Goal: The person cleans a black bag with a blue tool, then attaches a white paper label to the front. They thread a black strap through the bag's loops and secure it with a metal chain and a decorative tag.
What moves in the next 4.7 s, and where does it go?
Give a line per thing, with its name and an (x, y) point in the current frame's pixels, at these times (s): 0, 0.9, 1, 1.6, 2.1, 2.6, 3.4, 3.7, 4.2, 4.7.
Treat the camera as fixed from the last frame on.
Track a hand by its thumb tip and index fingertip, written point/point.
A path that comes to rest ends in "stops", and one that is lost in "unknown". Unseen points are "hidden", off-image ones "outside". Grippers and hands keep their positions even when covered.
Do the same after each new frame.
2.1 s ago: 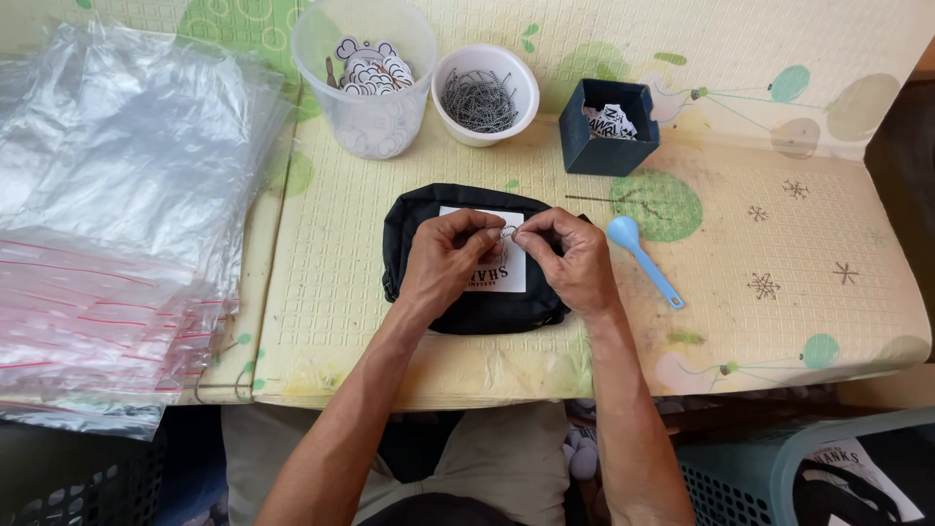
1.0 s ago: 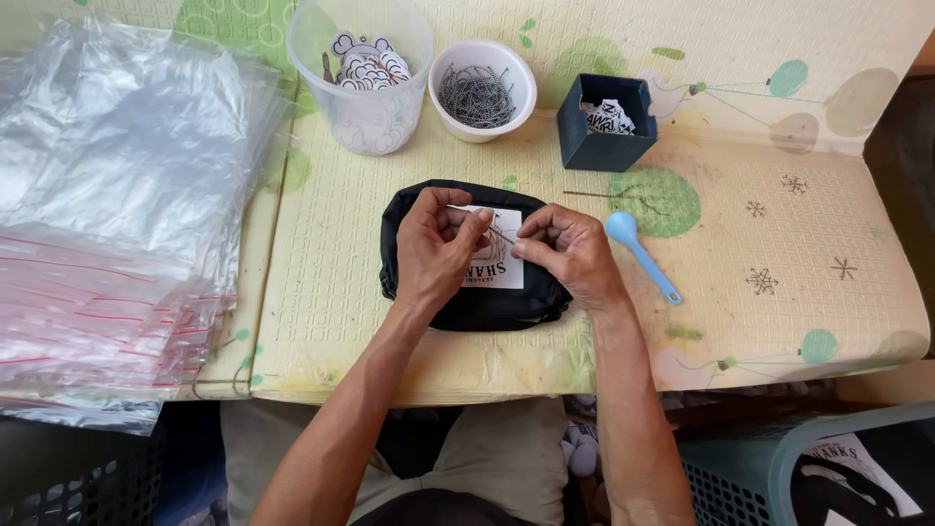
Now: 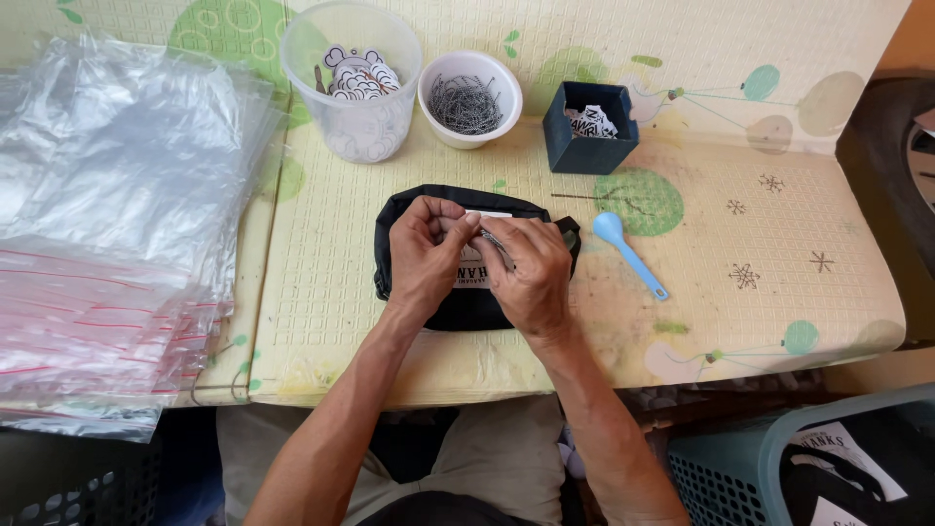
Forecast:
short metal ball chain: (492, 238) (582, 309) (575, 311) (556, 310) (548, 313) (544, 312) (546, 309) (552, 308) (550, 305) (541, 305)
left hand: (475, 213)/(462, 212) (535, 290)/(537, 274) (537, 306)/(540, 300) (529, 322)/(526, 334) (535, 313)/(544, 276) (533, 313)/(525, 293) (533, 309)/(540, 304) (529, 315)/(548, 315) (527, 311)/(547, 311) (531, 309)/(528, 303)
right hand: (475, 235)/(479, 224) (590, 309)/(583, 316) (585, 311)/(578, 316) (564, 311)/(563, 316) (553, 309)/(555, 314) (555, 311)/(553, 321) (551, 310)/(550, 316) (553, 309)/(549, 314) (552, 306)/(547, 306) (549, 306)/(544, 299)

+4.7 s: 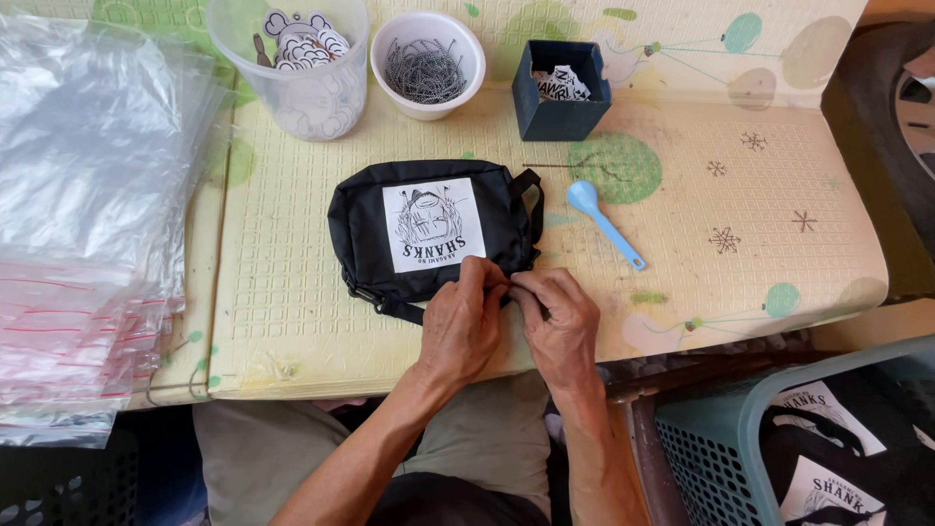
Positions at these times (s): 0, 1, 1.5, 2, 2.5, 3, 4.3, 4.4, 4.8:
short metal ball chain: (510, 282) (518, 289) (519, 288) (516, 283) (530, 276) (523, 276) (525, 267) stops
left hand: (500, 286)/(496, 280) (507, 286)/(508, 281) (512, 285)/(518, 273) (507, 278)/(507, 271) stops
right hand: (517, 282)/(511, 275) (524, 285)/(537, 277) (524, 291)/(536, 282) (516, 290)/(515, 284) (538, 271)/(536, 273) (528, 274)/(527, 277) (528, 268)/(524, 262) stops

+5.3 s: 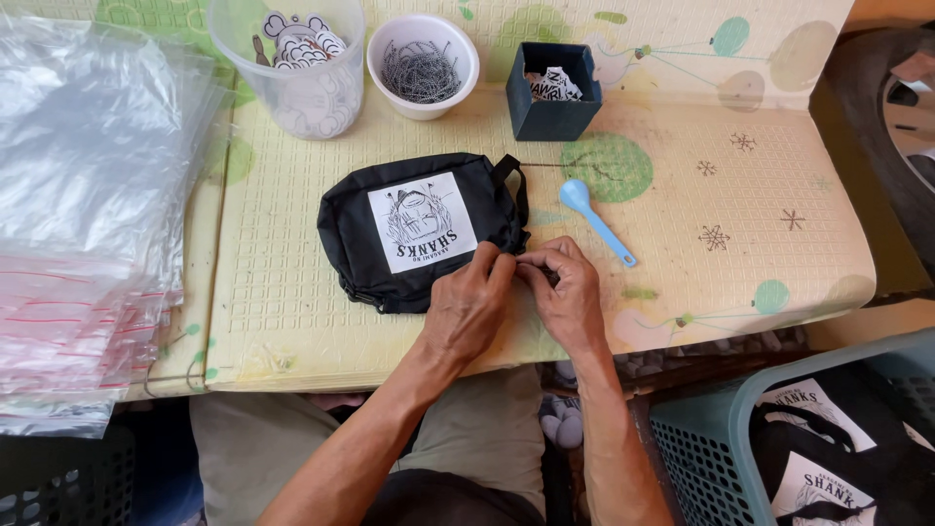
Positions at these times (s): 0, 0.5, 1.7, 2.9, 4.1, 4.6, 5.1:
short metal ball chain: (517, 259) (510, 254) (512, 249) (508, 252) (500, 256) stops
left hand: (500, 271)/(505, 273) (500, 258)/(495, 256) (490, 238)/(478, 219) (485, 238)/(491, 234) (472, 232)/(470, 213) (282, 23)/(305, 21) (278, 47)/(290, 53)
right hand: (519, 259)/(513, 259) (515, 258)/(510, 252) (504, 242)/(505, 247) (502, 244)/(500, 245) (500, 259)/(501, 258) stops

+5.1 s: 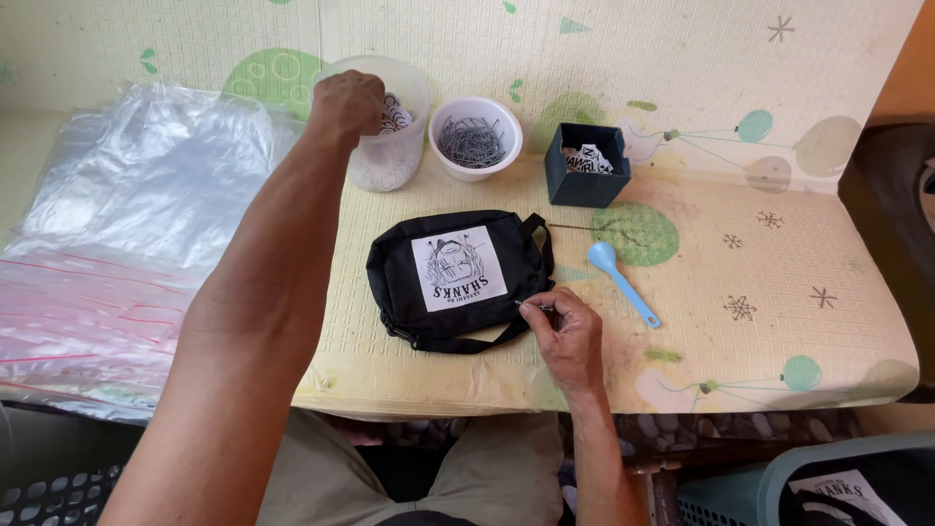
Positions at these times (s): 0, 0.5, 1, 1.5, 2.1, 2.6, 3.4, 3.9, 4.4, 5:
short metal ball chain: (523, 304) (525, 304) (526, 301) (535, 297) (539, 296) (543, 290) (545, 295) (542, 296) (546, 298) (547, 287)
skull and crossbones tag: hidden (371, 120) (462, 245) (494, 287) (498, 274) (508, 286) (515, 295) (523, 302) (530, 314) (533, 314)
left hand: (357, 117)/(365, 122) (363, 118)/(372, 109) (467, 286)/(462, 223) (500, 279)/(479, 245) (502, 280)/(499, 282) (513, 296)/(524, 270) (524, 307)/(532, 277) (523, 324)/(535, 286) (528, 288)/(536, 258) (531, 280)/(551, 260)
right hand: (525, 305)/(524, 310) (526, 304)/(525, 309) (527, 303)/(528, 304) (536, 297)/(537, 298) (541, 297)/(543, 297) (541, 292)/(544, 293) (540, 287)/(542, 291) (538, 289)/(538, 292) (542, 293)/(540, 296) (552, 298)/(549, 284)

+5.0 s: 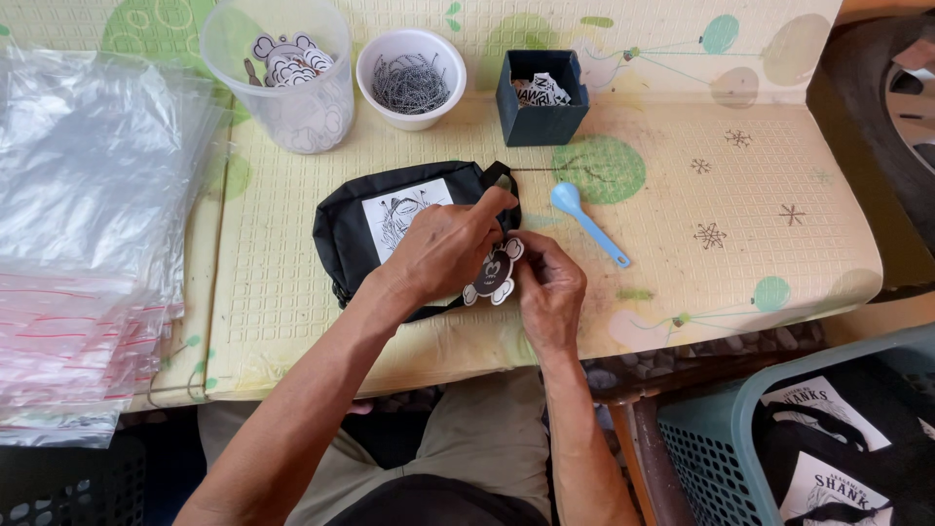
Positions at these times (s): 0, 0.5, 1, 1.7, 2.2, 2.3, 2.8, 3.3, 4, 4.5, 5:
short metal ball chain: (505, 241) (500, 254) (491, 253) (495, 261) (486, 252) (484, 252) (480, 247) (482, 247) (484, 246) (487, 248) (491, 251)
skull and crossbones tag: (494, 272) (484, 276) (482, 260) (477, 254) (475, 254) (473, 254) (473, 253) (471, 252) (473, 252) stops
left hand: (487, 235)/(506, 211) (492, 232)/(507, 220) (480, 235)/(490, 234) (472, 250)/(473, 243) (470, 248)/(472, 237) (469, 246)/(472, 233) (468, 248)/(464, 235) (470, 248)/(465, 237) (472, 247)/(467, 237) (478, 254)/(471, 234) (474, 264)/(479, 258)
right hand: (513, 252)/(507, 237) (508, 258)/(506, 256) (493, 262)/(489, 256) (504, 271)/(490, 253) (493, 254)/(490, 248) (488, 250)/(487, 246) (488, 245)/(507, 247) (494, 245)/(507, 246) (485, 244)/(498, 237) (490, 245)/(508, 239) (494, 247)/(509, 244)

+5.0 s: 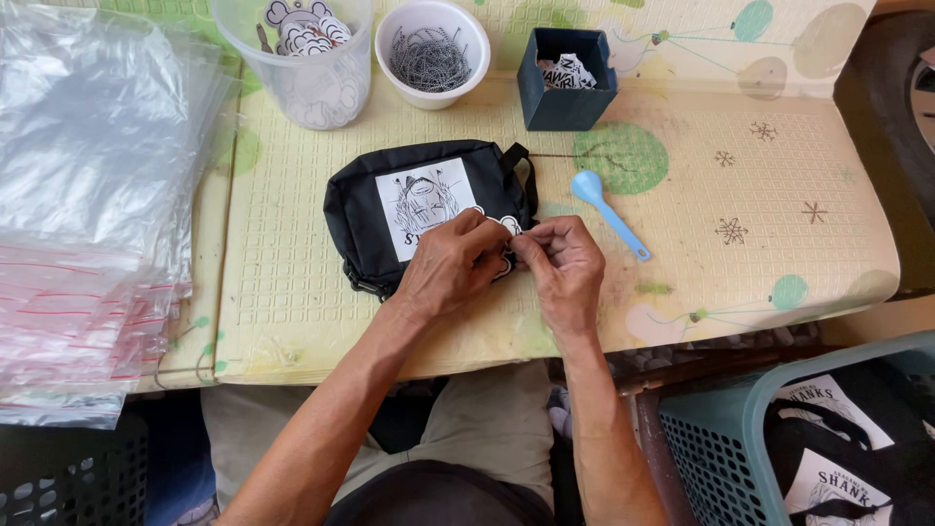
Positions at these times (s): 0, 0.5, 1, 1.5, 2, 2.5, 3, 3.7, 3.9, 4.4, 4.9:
left hand: (495, 252)/(501, 246) (490, 239)/(499, 244) (493, 244)/(504, 244) (495, 244)/(508, 238) (497, 247)/(502, 227) (497, 247)/(479, 223) (496, 248)/(476, 223) (498, 247)/(482, 228) (496, 243)/(481, 227) (496, 245)/(482, 234) (503, 256)/(505, 226)
right hand: (516, 236)/(532, 234) (521, 239)/(512, 234) (520, 242)/(533, 235) (519, 243)/(531, 243) (510, 245)/(523, 250) (504, 245)/(509, 237) (521, 239)/(519, 244) (519, 242)/(518, 241) (524, 243)/(524, 236) (516, 244)/(516, 243) (519, 244)/(523, 250)

